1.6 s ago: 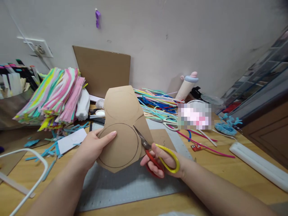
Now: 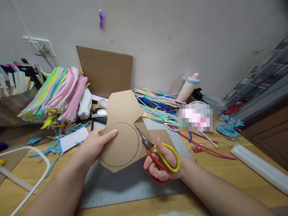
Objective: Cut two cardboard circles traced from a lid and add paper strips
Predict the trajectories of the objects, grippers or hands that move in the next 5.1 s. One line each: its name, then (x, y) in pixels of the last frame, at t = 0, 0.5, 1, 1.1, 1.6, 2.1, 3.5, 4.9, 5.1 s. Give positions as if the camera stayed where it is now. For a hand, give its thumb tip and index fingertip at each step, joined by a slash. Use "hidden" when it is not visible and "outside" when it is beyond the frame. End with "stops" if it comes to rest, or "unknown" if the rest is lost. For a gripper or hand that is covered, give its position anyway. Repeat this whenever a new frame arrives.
red and yellow scissors: (154, 151) (169, 132) (171, 132) (177, 127) (174, 125) (160, 151) (155, 156) stops
cardboard piece with bold circle: (119, 145) (113, 138) (124, 157) (122, 153) (121, 143) (124, 151) (117, 158) (124, 166) (123, 166)
cardboard piece with faint circle: (123, 107) (115, 101) (142, 115) (135, 109) (124, 102) (136, 109) (140, 116) (145, 123) (144, 122)
jagged cardboard offcut: (143, 132) (142, 129) (158, 135) (162, 135) (161, 142) stops
left hand: (119, 130)/(120, 128) (113, 126)/(114, 125) (127, 137)/(131, 139) (123, 134)/(127, 136) (118, 128)/(119, 127) (124, 136)/(125, 131) (121, 137)/(125, 137) (128, 145)/(133, 145) (127, 145)/(132, 145)
right hand: (155, 137)/(144, 169) (161, 133)/(162, 145) (157, 136)/(155, 130) (163, 130)/(160, 126) (167, 128)/(165, 131) (153, 157)/(162, 160) (146, 165)/(164, 164) (145, 166)/(161, 168) (146, 163)/(158, 169)

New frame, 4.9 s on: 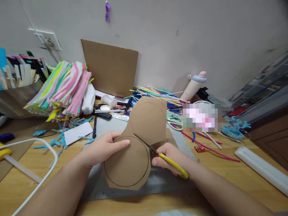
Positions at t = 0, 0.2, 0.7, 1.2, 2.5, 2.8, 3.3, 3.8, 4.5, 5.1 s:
red and yellow scissors: (159, 155) (158, 155) (160, 155) (164, 158) (162, 141) (172, 128) (178, 134) (191, 136) (165, 124) (171, 125)
cardboard piece with bold circle: (126, 161) (126, 161) (129, 164) (132, 167) (129, 150) (118, 139) stops
cardboard piece with faint circle: (149, 120) (148, 119) (151, 122) (153, 124) (148, 132) (148, 132) (148, 132) (148, 132) (149, 131) (144, 142)
jagged cardboard offcut: (169, 139) (169, 139) (169, 139) (169, 139) (169, 139) (169, 139) (169, 139) (186, 147) (168, 129) (168, 129)
left hand: (132, 141)/(136, 141) (131, 141)/(136, 141) (134, 143)/(138, 144) (137, 145)/(140, 147) (129, 131)/(130, 136) (118, 126)/(115, 125) (148, 155)/(156, 148) (180, 163)/(177, 143) (153, 162)/(158, 145) (140, 135)/(137, 132)
right hand: (148, 162)/(163, 166) (148, 160)/(161, 166) (150, 158)/(160, 171) (153, 156)/(160, 171) (158, 134)/(157, 154) (166, 131)/(172, 133) (174, 140)/(179, 139) (181, 141)/(181, 138) (157, 131)/(163, 128) (168, 129)/(166, 133)

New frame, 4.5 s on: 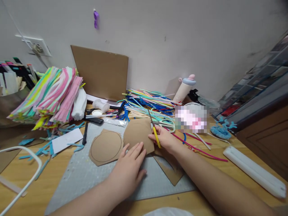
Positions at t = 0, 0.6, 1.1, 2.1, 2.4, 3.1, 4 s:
red and yellow scissors: (154, 129) (158, 130) (148, 151) (151, 153) stops
cardboard piece with faint circle: (139, 136) (132, 149) (106, 128) (116, 134) (118, 136) (119, 136) (122, 147)
left hand: (142, 167)/(148, 150) (128, 142)/(127, 138) (102, 129)/(96, 123) (115, 135)/(109, 128) (117, 137)/(110, 129) (119, 137)/(110, 129) (118, 134)/(116, 132)
right hand: (147, 136)/(153, 133) (154, 135)/(154, 138) (146, 153)/(143, 162) (147, 151)/(148, 165) (150, 151)/(146, 162) (148, 150)/(150, 163) (152, 151)/(146, 163)

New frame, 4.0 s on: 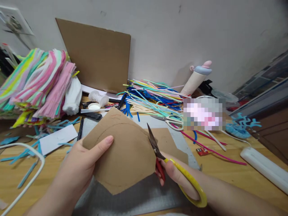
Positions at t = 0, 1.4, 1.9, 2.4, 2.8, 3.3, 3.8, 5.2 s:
red and yellow scissors: (163, 161) hidden (163, 167) (163, 166) (163, 165) (161, 166) (162, 168) (165, 165)
cardboard piece with faint circle: (122, 152) (117, 150) (119, 152) (121, 151) (117, 150) (117, 151) (119, 152) (124, 158)
left hand: (117, 137)/(115, 132) (110, 136)/(107, 131) (113, 137)/(108, 132) (113, 139)/(109, 132) (112, 137)/(107, 130) (112, 137)/(107, 130) (112, 138)/(108, 131) (115, 142)/(113, 138)

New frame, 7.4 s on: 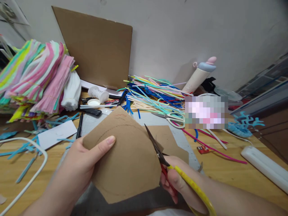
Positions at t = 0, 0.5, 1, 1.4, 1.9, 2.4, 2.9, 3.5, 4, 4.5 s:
red and yellow scissors: (166, 166) (164, 165) (162, 158) (164, 158) (164, 159) (165, 160) (164, 157) (177, 135) (170, 143) (168, 147)
cardboard piece with faint circle: (125, 157) (118, 157) (123, 142) (121, 144) (123, 146) (120, 146) (116, 144) (109, 133) (114, 142) (117, 142)
left hand: (117, 139)/(115, 131) (115, 137)/(114, 130) (121, 135)/(116, 126) (120, 136)/(113, 126) (122, 139)/(117, 130) (122, 138)/(116, 134) (120, 137)/(114, 133) (111, 129)/(107, 124) (117, 133)/(113, 131) (121, 136)/(116, 132)
right hand: (171, 174)/(165, 186) (166, 176)/(168, 188) (164, 162)/(160, 174) (172, 159)/(157, 174) (167, 163)/(156, 178) (165, 165)/(168, 183) (168, 160)/(161, 178) (182, 128)/(174, 161) (177, 146)/(168, 163) unknown

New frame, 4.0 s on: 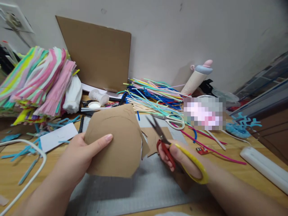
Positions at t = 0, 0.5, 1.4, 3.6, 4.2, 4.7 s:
red and yellow scissors: (167, 144) (166, 148) (162, 156) (163, 161) (164, 162) (167, 152)
cardboard piece with faint circle: (114, 143) (117, 143) (126, 153) (127, 158) (126, 158) (127, 136)
left hand: (117, 134)/(113, 132) (120, 137)/(115, 134) (125, 143)/(122, 136) (128, 146)/(123, 144) (127, 145)/(122, 145) (95, 143)/(110, 133)

